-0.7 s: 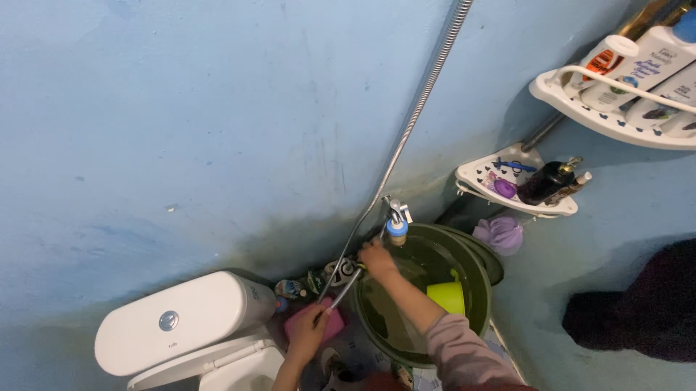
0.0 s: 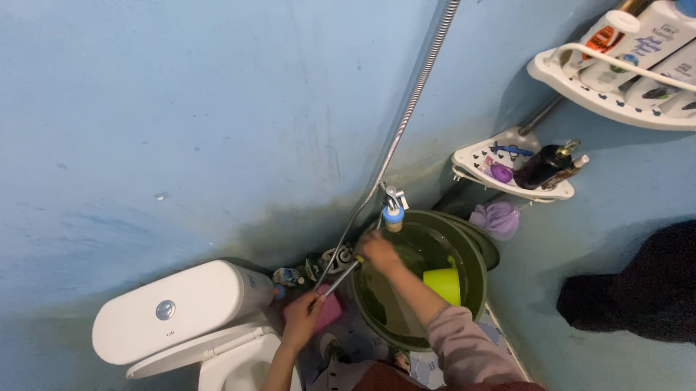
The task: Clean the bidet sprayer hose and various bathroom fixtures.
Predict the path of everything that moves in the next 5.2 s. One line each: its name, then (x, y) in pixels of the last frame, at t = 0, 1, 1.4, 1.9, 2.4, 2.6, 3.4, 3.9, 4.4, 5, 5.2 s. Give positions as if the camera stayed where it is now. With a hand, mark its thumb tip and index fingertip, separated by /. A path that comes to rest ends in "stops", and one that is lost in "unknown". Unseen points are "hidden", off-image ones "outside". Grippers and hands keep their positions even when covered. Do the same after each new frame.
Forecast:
flexible metal hose: (385, 166) (360, 185) (370, 180) (351, 176) (351, 162) (368, 101) stops
yellow and gray cleaning cloth: (360, 257) (378, 269) (416, 277) (440, 282) (463, 275) (471, 262) (424, 218) (358, 175) (357, 194) hidden hidden
left hand: (323, 297)/(320, 304) (314, 296)/(321, 289) (330, 304)/(337, 289) (336, 285)/(334, 272) (346, 286)/(345, 268) (362, 269)/(364, 255) (351, 245)/(353, 235) (338, 252)/(339, 243) (337, 291)/(334, 279) (359, 297)/(354, 288) (361, 296)/(357, 289)
right hand: (370, 254)/(365, 251) (380, 278)/(379, 259) (413, 278)/(418, 270) (440, 284)/(445, 273) (469, 274)/(470, 266) (479, 258)/(474, 252) (424, 214)/(421, 200) (369, 184)/(364, 166) (365, 214)/(356, 194) (366, 205)/(365, 199) (372, 213)/(369, 209)

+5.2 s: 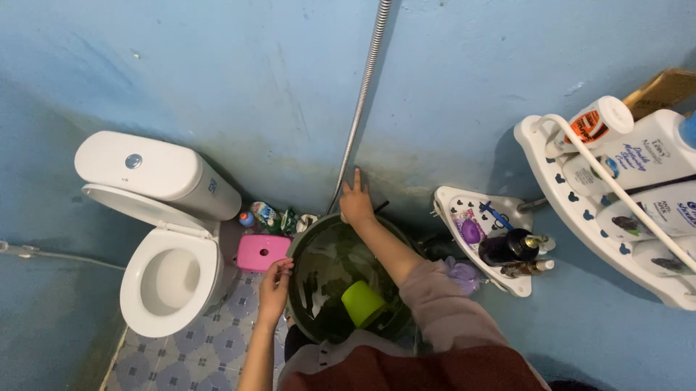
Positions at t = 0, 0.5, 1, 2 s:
yellow and gray cleaning cloth: hidden hidden (366, 197) (352, 206)
left hand: (287, 268)/(290, 261) (308, 261)/(312, 251) (342, 220)/(346, 211) (337, 210)/(343, 204)
right hand: (349, 209)/(350, 205) (356, 206)/(353, 196) (370, 193)/(369, 183) (357, 201)/(364, 195)

